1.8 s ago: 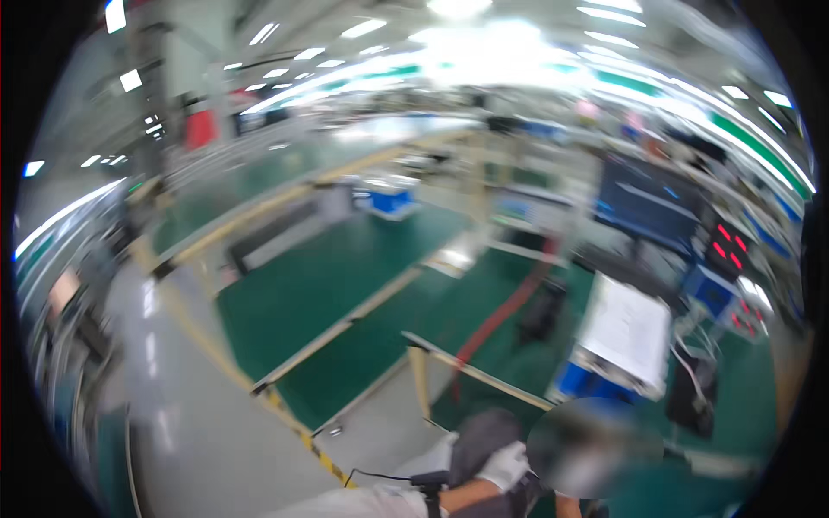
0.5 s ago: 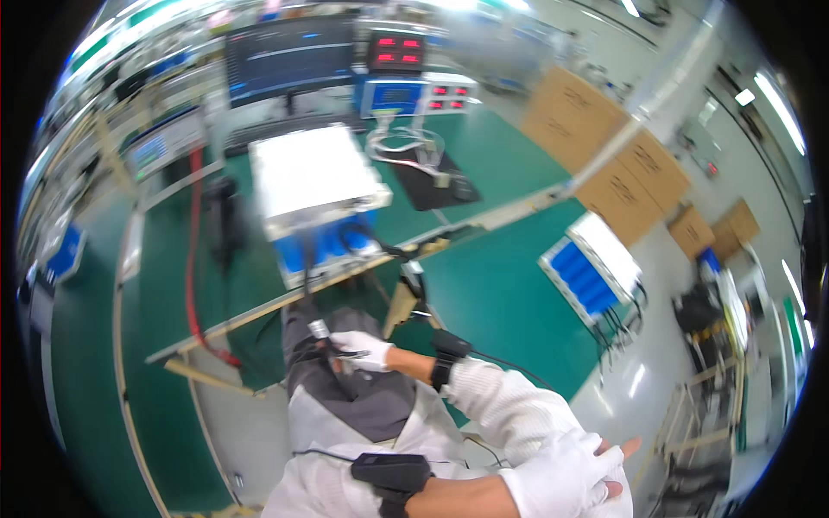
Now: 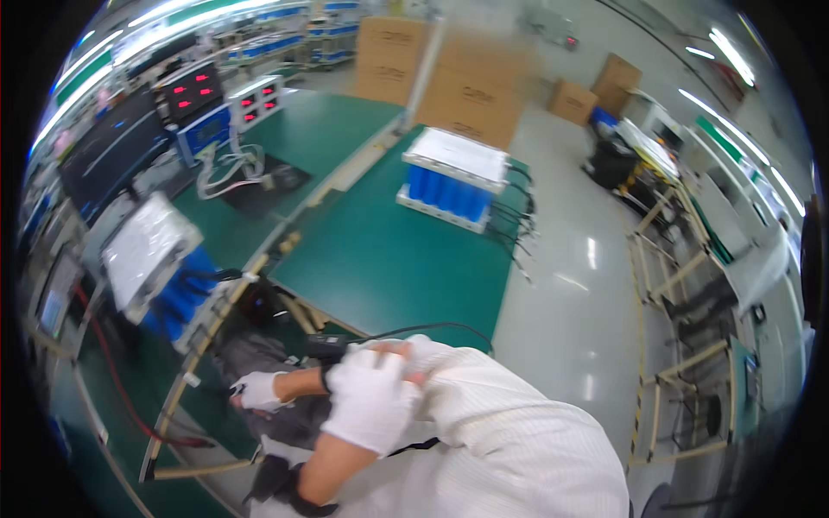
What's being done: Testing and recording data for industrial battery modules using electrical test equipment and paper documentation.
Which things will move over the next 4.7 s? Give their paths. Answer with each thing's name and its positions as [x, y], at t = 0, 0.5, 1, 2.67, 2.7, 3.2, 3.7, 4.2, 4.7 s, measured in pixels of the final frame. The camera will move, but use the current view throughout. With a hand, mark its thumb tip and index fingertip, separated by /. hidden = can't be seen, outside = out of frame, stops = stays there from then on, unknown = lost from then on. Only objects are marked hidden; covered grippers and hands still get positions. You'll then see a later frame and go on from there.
red test clamp with lead: [189, 442] [189, 442] [208, 454] [141, 288] [143, 286] [103, 299] [123, 312] [102, 293] [102, 293]
left hand: [407, 380]/[406, 348] [226, 432]/[220, 420] [205, 461]/[202, 459] [144, 293]/[128, 273] [143, 290]/[128, 270] [63, 274]/[85, 276] [138, 306]/[121, 289] [150, 327]/[116, 342] [218, 355]/[199, 361]
right hand: [238, 402]/[248, 408] [264, 387]/[264, 393] [273, 394]/[271, 391] [273, 398]/[269, 389] [274, 399]/[268, 389] [270, 401]/[268, 394] [265, 398]/[262, 401] [265, 393]/[268, 403] [265, 395]/[271, 407]

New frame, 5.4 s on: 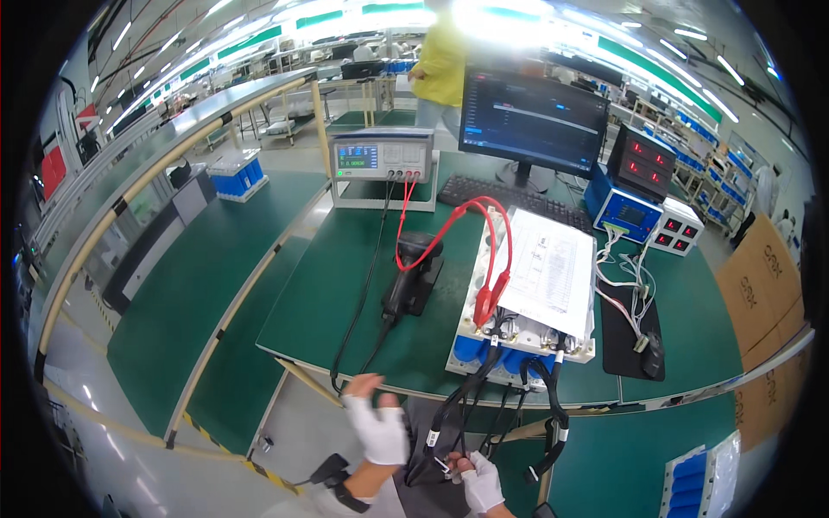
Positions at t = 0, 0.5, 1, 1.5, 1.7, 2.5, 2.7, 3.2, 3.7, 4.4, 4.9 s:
black test clamp with lead: hidden [327, 421] [403, 456] [391, 457] [389, 458] [398, 459] [395, 462] [406, 468] [389, 451] hidden hidden
thin black wire with ring terminal: [465, 417] [463, 433] [456, 416] [448, 413] [446, 415] [437, 415] [438, 414] [467, 431] [432, 421] hidden hidden
left hand: [394, 396]/[375, 376] [337, 417]/[338, 415] [400, 446]/[403, 435] [374, 433]/[384, 426] [378, 434]/[388, 427] [379, 442]/[389, 429] [377, 442]/[385, 431] [381, 444]/[390, 442] [366, 434]/[371, 425] [397, 428]/[399, 422] [398, 433]/[398, 425]
right hand: [459, 459]/[451, 456] [455, 461]/[446, 463] [451, 465]/[437, 473] [442, 462]/[431, 471] [442, 466]/[431, 477] [421, 480]/[418, 491] [425, 480]/[423, 480] [439, 471]/[433, 470] [517, 445]/[506, 446] [639, 356]/[661, 339] [641, 357]/[660, 341]

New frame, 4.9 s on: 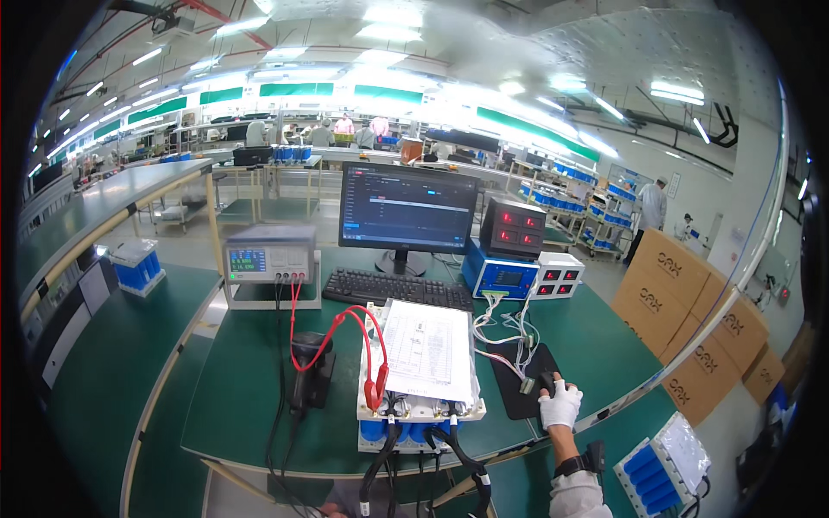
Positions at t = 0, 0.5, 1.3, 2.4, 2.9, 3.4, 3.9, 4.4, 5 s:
thin black wire with ring terminal: hidden hidden hidden [370, 490] [355, 490] [343, 483] [355, 493] [347, 485] [350, 487]
left hand: [335, 514]/[333, 507] [338, 516]/[333, 509] outside/[340, 513] outside outside outside outside outside outside
right hand: [545, 395]/[559, 376] [543, 396]/[553, 377] [534, 440]/[539, 434] outside outside outside outside outside outside

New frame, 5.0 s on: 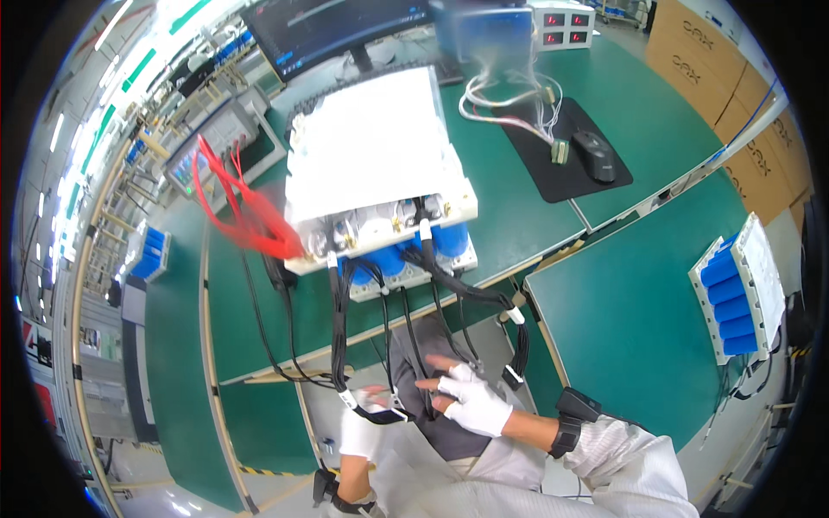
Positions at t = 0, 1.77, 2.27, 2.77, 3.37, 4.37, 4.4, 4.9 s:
black test clamp with lead: [395, 405] hidden hidden hidden [326, 382] [402, 411] [402, 412] [412, 403]
thin black wire with ring terminal: [414, 347] hidden hidden hidden [439, 331] [460, 315] stops
left hand: [382, 403]/[382, 393] outside/[155, 484] unknown
right hand: [437, 401]/[425, 383] [453, 387]/[436, 382] [455, 373]/[449, 379] [464, 378]/[459, 383] [449, 382]/[450, 390] [453, 386]/[449, 391] [454, 386]/[450, 391] [464, 374]/[460, 375]

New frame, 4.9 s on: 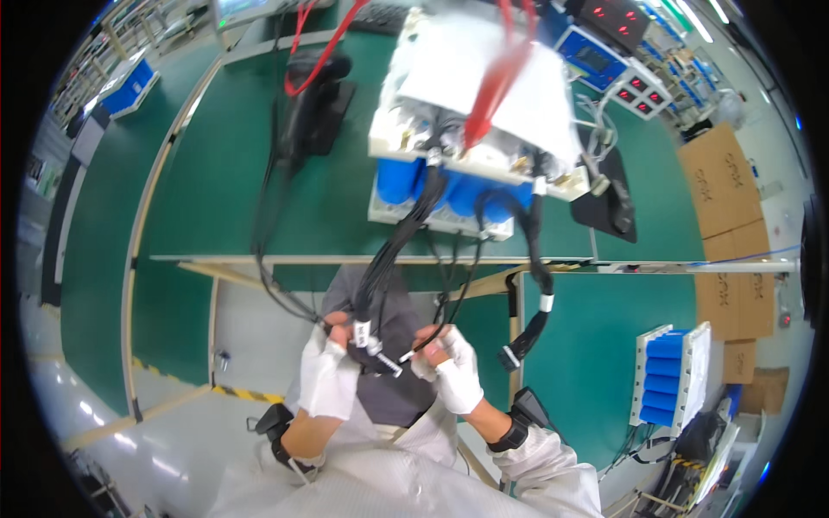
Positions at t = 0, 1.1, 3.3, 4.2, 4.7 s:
black test clamp with lead: [361, 354] [350, 336] hidden [373, 358] [372, 360]
thin black wire with ring terminal: hidden hidden [361, 292] [356, 283] [349, 278]
thin black wire with ring terminal: [442, 278] [420, 287] [412, 302] [391, 290] [391, 290]
left hand: [332, 325]/[340, 318] [336, 332]/[331, 313] [279, 341]/[266, 318] [377, 349]/[372, 350] [369, 337]/[361, 339]
right hand: [431, 341]/[421, 340] [592, 210]/[606, 191] [380, 385]/[381, 383] [401, 378]/[391, 340] [400, 370]/[398, 361]

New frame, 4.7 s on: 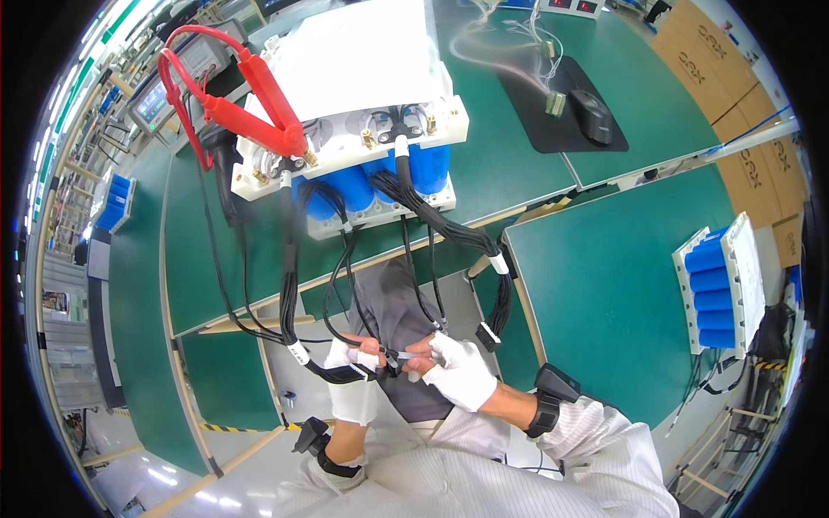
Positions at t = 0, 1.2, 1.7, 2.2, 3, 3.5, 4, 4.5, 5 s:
red test clamp with lead: [268, 119] [268, 119] [275, 132] [339, 91] stops
black test clamp with lead: [382, 360] hidden hidden hidden [288, 353] [378, 366] [378, 366] [369, 359] hidden
thin black wire with ring terminal: [411, 272] [411, 273] [404, 271] [409, 281] [407, 295] [446, 275] [455, 274] [421, 301] [425, 272]
left hand: [371, 339]/[369, 342] [150, 277]/[173, 236] [167, 51]/[253, 65] [235, 117]/[253, 89] [288, 338]/[290, 336] [348, 347]/[346, 329] [344, 356]/[348, 340] [337, 347]/[341, 334] [354, 340]/[356, 334]
right hand: [412, 363]/[411, 354] [433, 324]/[425, 317] [426, 326]/[416, 332] [424, 330]/[413, 341] [413, 367]/[412, 384] [417, 346]/[416, 354] [421, 348]/[421, 354] [485, 272]/[485, 263] [572, 130]/[594, 104]

